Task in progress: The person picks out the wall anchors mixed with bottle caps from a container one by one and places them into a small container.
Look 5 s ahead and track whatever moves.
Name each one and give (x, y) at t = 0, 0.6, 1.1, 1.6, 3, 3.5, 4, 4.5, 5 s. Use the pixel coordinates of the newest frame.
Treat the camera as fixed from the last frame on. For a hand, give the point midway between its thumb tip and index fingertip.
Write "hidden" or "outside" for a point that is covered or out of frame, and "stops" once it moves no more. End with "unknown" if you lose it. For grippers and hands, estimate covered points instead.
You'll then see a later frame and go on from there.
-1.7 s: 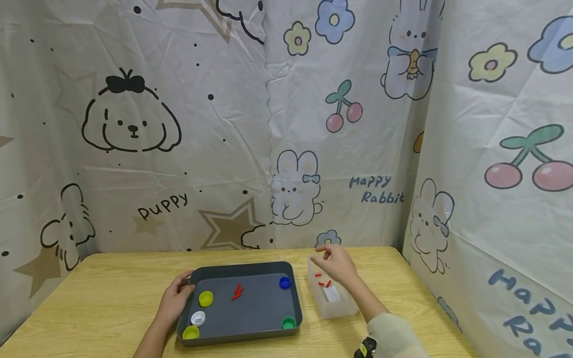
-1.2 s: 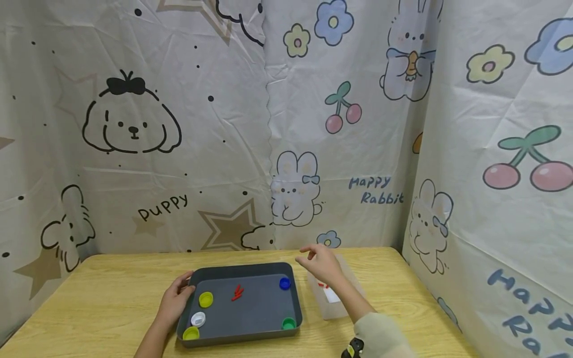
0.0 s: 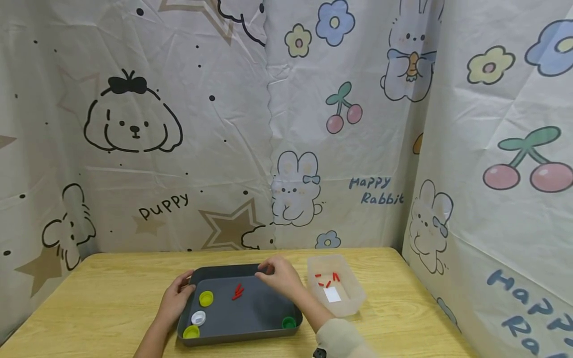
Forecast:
red wall anchor: (236, 297) (236, 297) (236, 297) (236, 297) (242, 295) (248, 289) (262, 280) (272, 272) (284, 265)
right hand: (257, 270) (247, 285) (242, 292) (241, 293) (246, 293) (254, 287) (266, 279) (277, 272) (289, 265)

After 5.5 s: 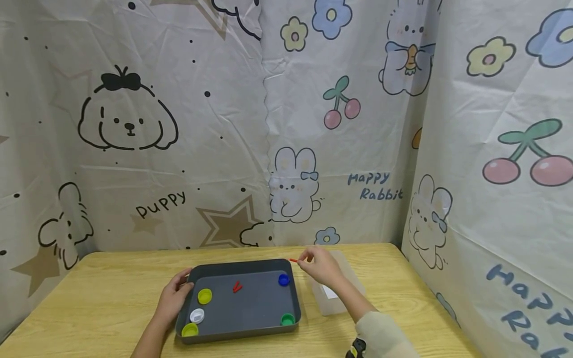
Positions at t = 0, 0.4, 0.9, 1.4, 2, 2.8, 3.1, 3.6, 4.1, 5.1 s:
red wall anchor: (294, 261) (305, 259) (322, 259) (328, 261) (334, 266) (343, 293) stops
right hand: (299, 261) (309, 260) (324, 260) (331, 262) (332, 263) (330, 264) (330, 263) (325, 260) (316, 258) (287, 261)

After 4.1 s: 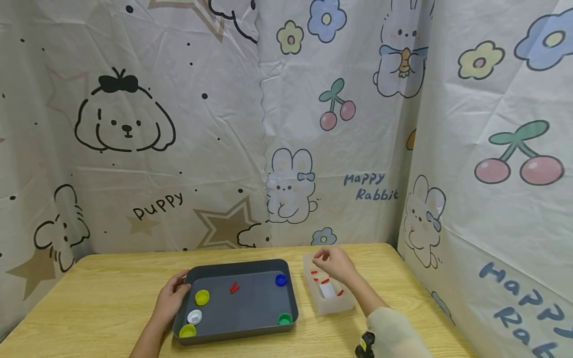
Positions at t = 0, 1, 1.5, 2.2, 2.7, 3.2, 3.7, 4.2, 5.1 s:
right hand: (313, 258) (284, 261) (269, 267) (255, 275) (246, 282) (242, 287) (239, 287) (237, 287) (245, 286)

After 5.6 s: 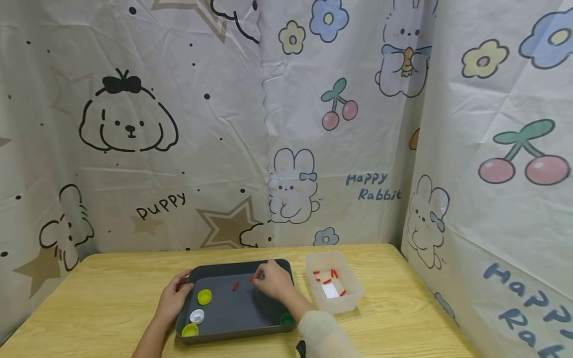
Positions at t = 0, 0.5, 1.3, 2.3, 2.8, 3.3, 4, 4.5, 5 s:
red wall anchor: (252, 280) (260, 274) (276, 268) (303, 264) (314, 258) (326, 260) (329, 262) (337, 285) (337, 285)
right hand: (255, 279) (263, 273) (279, 268) (305, 262) (317, 259) (329, 260) stops

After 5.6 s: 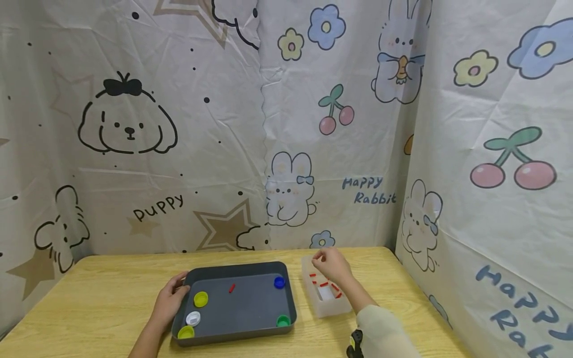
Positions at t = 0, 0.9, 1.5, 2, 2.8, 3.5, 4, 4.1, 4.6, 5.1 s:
red wall anchor: (232, 288) (232, 288) (232, 288) (232, 288) (232, 288) (234, 287) (239, 283) (241, 281) (250, 281) (259, 277)
right hand: (312, 259) (281, 261) (257, 272) (244, 279) (231, 286) (231, 286) (237, 283) (239, 281) (248, 280) (258, 278)

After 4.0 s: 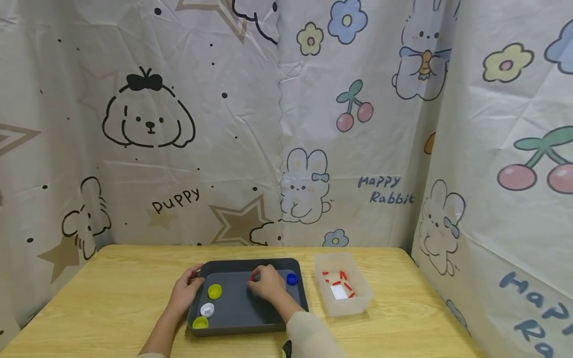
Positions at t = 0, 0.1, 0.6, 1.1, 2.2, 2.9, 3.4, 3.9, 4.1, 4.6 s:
red wall anchor: (252, 277) (255, 276) (263, 276) (272, 273) (311, 266) (334, 271) (338, 276) (336, 278) (336, 278) (333, 291)
right hand: (251, 278) (252, 276) (262, 275) (271, 274) (308, 265) (331, 271) stops

